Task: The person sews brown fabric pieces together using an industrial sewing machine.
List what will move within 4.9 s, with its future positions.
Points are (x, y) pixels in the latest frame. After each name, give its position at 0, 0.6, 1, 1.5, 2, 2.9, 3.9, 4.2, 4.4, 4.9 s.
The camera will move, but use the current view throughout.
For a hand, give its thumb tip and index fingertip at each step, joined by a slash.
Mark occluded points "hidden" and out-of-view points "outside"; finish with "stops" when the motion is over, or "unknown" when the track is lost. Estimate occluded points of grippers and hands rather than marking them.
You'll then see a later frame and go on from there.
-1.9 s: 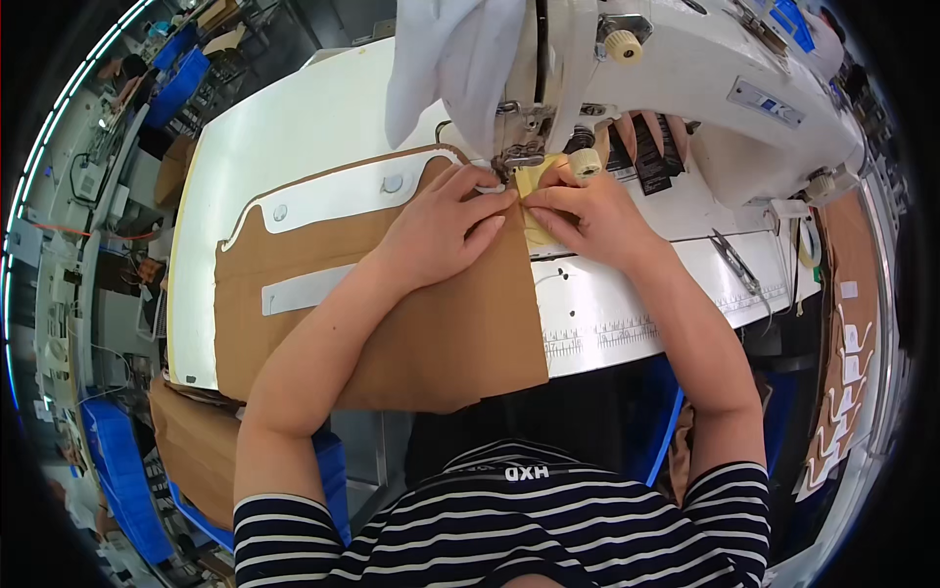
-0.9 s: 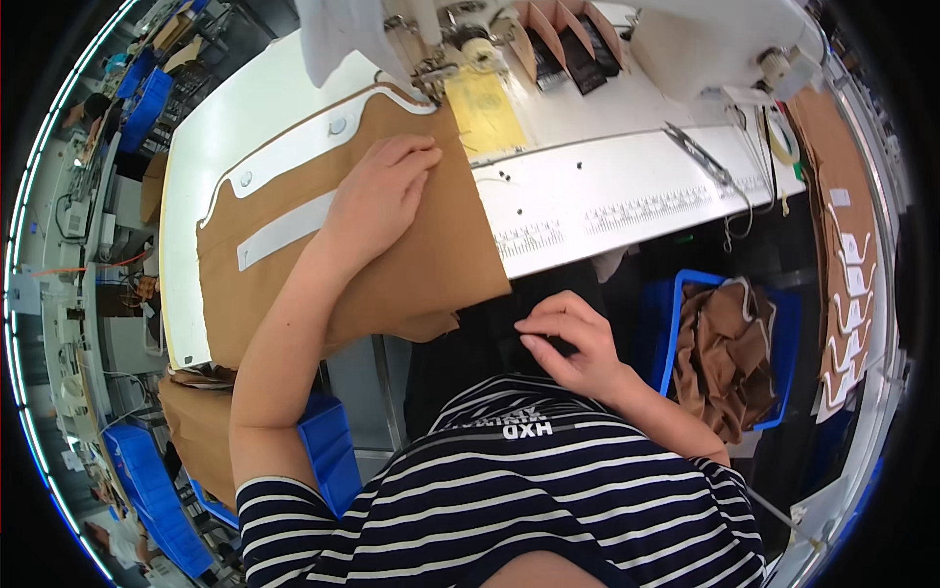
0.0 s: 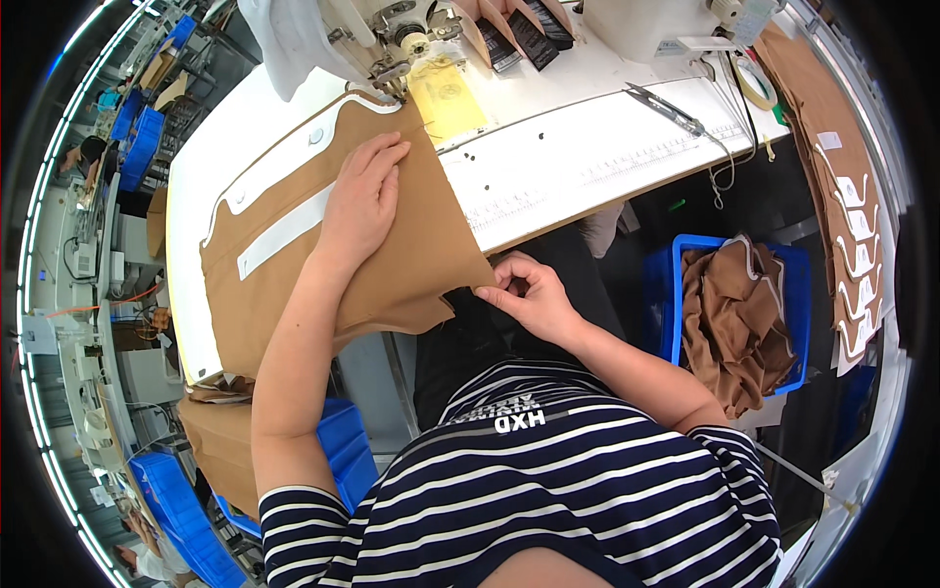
brown fabric panels with white trim: (341, 235) (345, 237) (330, 242) (334, 235) (323, 228) (318, 247) (319, 245) (318, 236) (318, 241) (326, 231)
left hand: (390, 170)/(402, 147) (446, 289)/(451, 252) (426, 140)/(402, 130) (421, 147)/(409, 155) (426, 149)/(416, 157) (427, 162)/(417, 159) (406, 302)/(399, 297) (359, 236)/(340, 214) (380, 192)/(362, 154) (395, 152)/(397, 134)
right hand: (480, 293)/(487, 289) (487, 322)/(495, 319) (462, 338)/(477, 329) (482, 332)/(493, 318) (476, 170)/(467, 160) (496, 231)/(471, 234) (477, 195)/(460, 197) (440, 178)/(424, 167) (438, 189)/(424, 168) (441, 173)/(431, 154)

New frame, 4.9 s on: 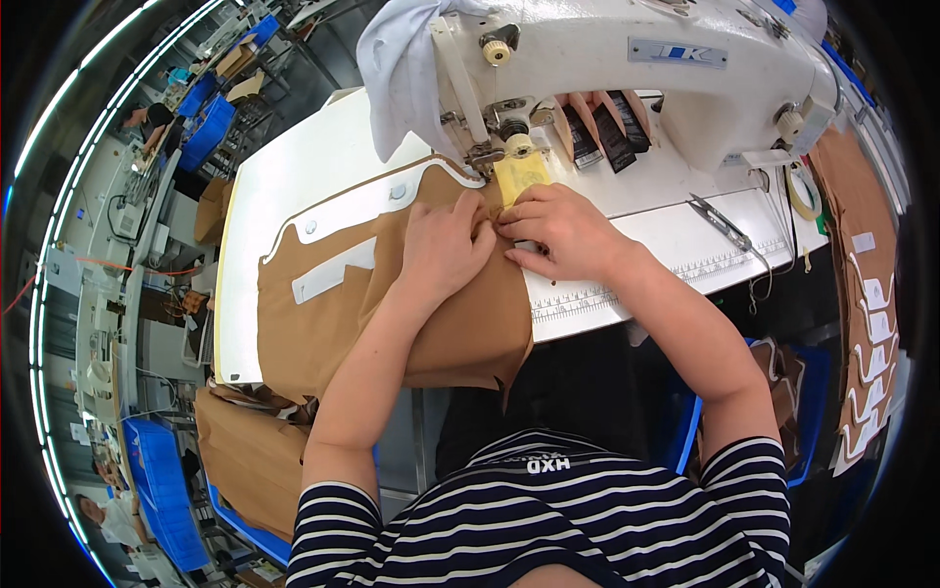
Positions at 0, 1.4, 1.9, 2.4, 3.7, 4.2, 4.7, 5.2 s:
left hand: (470, 224)/(475, 207) (486, 215)/(488, 206) (484, 214)/(487, 207) (485, 215)/(484, 210) (489, 229)/(501, 203) (486, 222)/(498, 200) (485, 214)/(497, 193) (470, 214)/(470, 199)
right hand: (511, 255)/(505, 234) (528, 220)/(521, 217) (527, 221)/(521, 218) (527, 219)/(522, 215) (538, 201)/(510, 192) (536, 197)/(505, 185) (531, 192)/(504, 181) (538, 221)/(515, 206)

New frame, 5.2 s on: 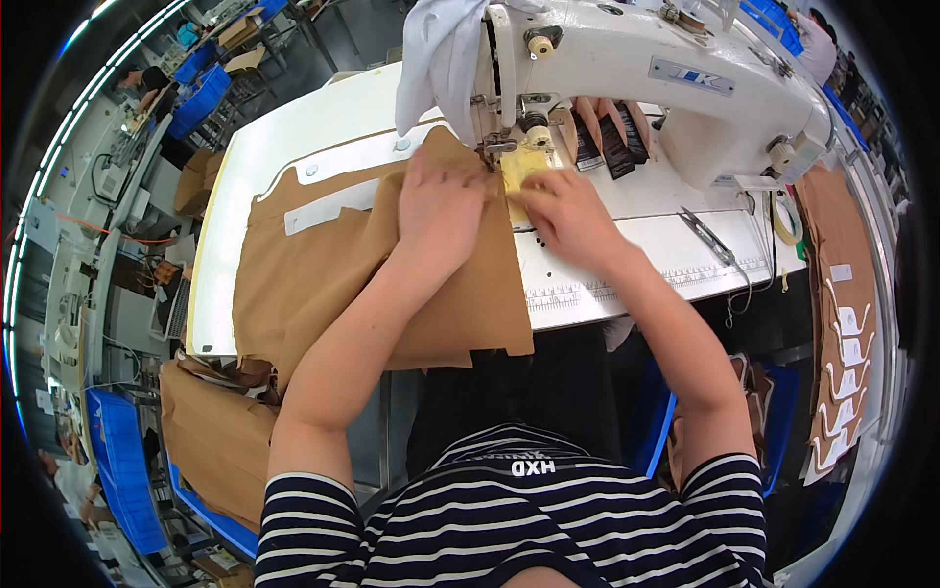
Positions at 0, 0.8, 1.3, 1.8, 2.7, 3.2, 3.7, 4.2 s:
left hand: (469, 204)/(471, 189) (493, 347)/(502, 338) (500, 358)/(509, 350) (502, 366)/(516, 353) (506, 364)/(514, 360) (502, 345)/(508, 288) (494, 343)/(514, 312) (504, 351)/(523, 313)
right hand: (534, 218)/(514, 201) (538, 340)/(534, 326) (535, 353)/(537, 351) (535, 358)/(538, 351) (530, 356)/(528, 346) (521, 356)/(526, 355) (522, 358)/(527, 357) (526, 226)/(508, 204)

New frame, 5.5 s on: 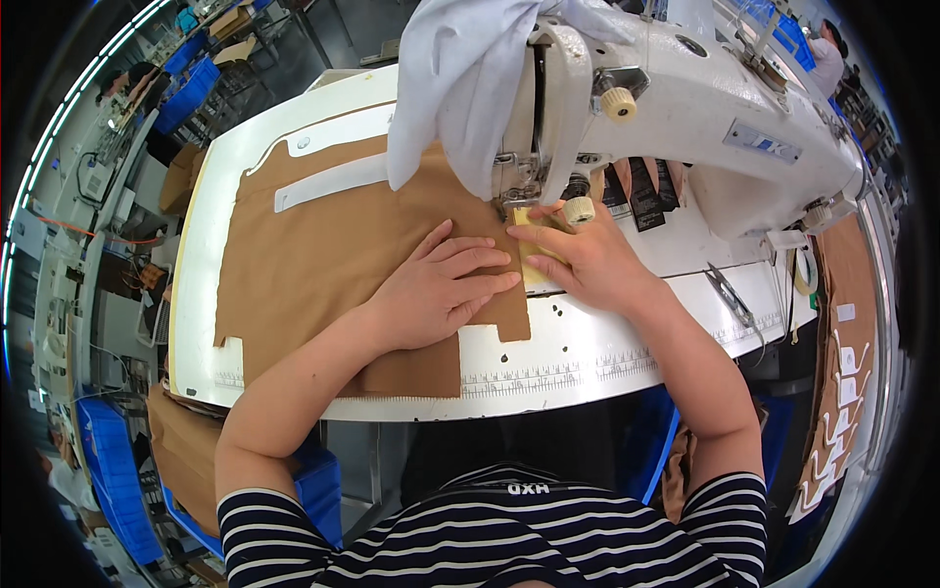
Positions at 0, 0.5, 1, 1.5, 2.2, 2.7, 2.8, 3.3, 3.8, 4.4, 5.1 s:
brown fabric panels with white trim: (370, 257) (363, 226) (358, 229) (353, 225) (339, 210) (328, 207) (325, 206) (336, 204) (328, 274) (338, 309) (337, 318)
left hand: (478, 300)/(511, 281) (482, 255)/(507, 240) (472, 284)/(506, 263) (465, 279)/(505, 266) (460, 225)/(490, 220) (462, 221)/(490, 216) (459, 219)/(488, 213) (349, 192)/(359, 172) (302, 291)/(285, 264) (340, 334)/(309, 322) (468, 250)/(453, 240)
right hand: (533, 261)/(518, 232) (538, 257)/(521, 226) (541, 276)/(527, 265) (537, 281)/(522, 265) (525, 251)/(520, 224) (531, 244)/(532, 230) (534, 242)/(530, 226) (536, 245)/(534, 233) (547, 279)/(536, 264) (551, 272)/(548, 261) (513, 254)/(517, 261)

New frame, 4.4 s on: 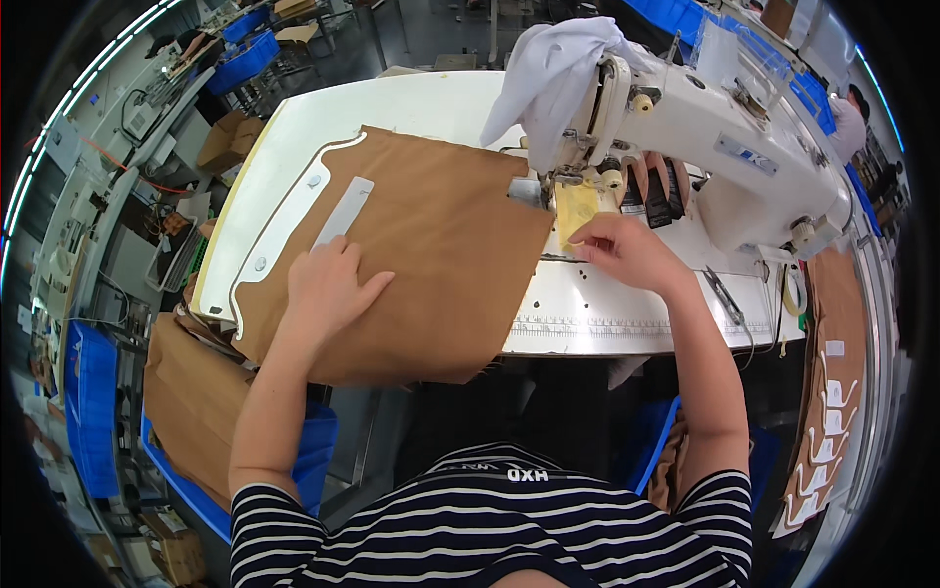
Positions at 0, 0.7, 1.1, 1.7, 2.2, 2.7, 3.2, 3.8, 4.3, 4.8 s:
brown fabric panels with white trim: (388, 256) (386, 262) (395, 263) (397, 261) (403, 259) stops
left hand: (385, 277)/(356, 263) (512, 226)/(501, 215) (528, 223)/(523, 204) (525, 216)/(533, 208) (532, 217)/(535, 212) (538, 215)/(534, 215) (545, 218)/(533, 218) (541, 218)/(526, 211) (543, 218)/(530, 205) (540, 218)/(535, 217)
right hand: (579, 253)/(577, 245) (551, 232)/(551, 242) (545, 225)/(535, 228) (547, 225)/(539, 230) (551, 222)/(539, 223) (551, 223)/(543, 226) (549, 222)/(543, 223) (547, 221)/(539, 221) (548, 227)/(544, 226) (548, 230)/(552, 231)

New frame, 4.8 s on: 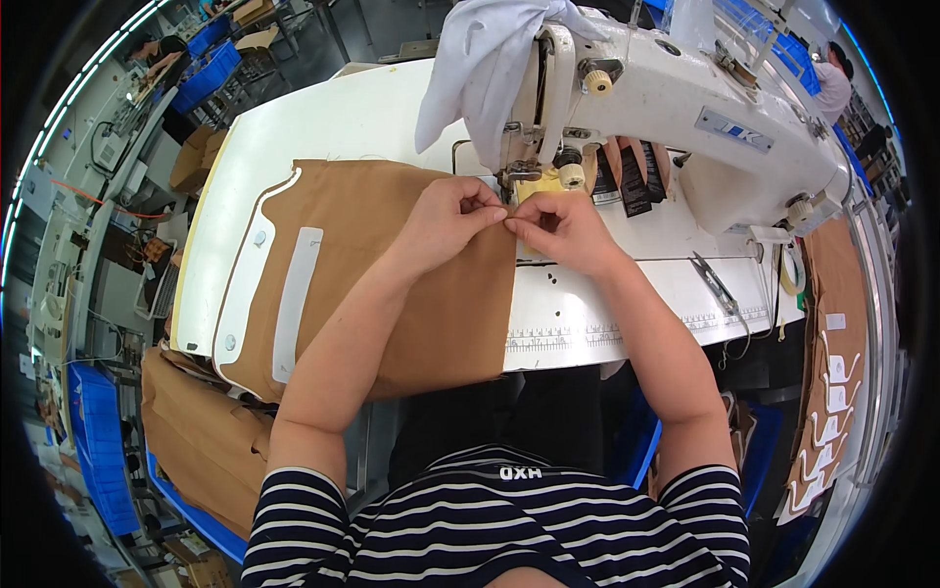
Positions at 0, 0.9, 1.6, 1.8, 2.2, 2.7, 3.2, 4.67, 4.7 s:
brown fabric panels with white trim: (364, 279) (369, 273) (377, 270) (378, 272) (380, 271) (381, 271) (377, 271) (399, 289) (400, 290)
left hand: (502, 217)/(497, 216) (493, 244)/(503, 221) (501, 240)/(507, 214) (503, 237)/(509, 212) (504, 238)/(511, 212) (505, 234)/(513, 208) (503, 240)/(511, 215) (455, 379)/(461, 349) (471, 398)/(481, 369)
right hand: (512, 230)/(517, 229) (512, 251)/(521, 230) (522, 240)/(526, 224) (536, 216)/(542, 209) (561, 183)/(569, 175) (583, 155)/(583, 158) (581, 153)/(584, 172) (504, 390)/(495, 382) (504, 392)/(495, 385)

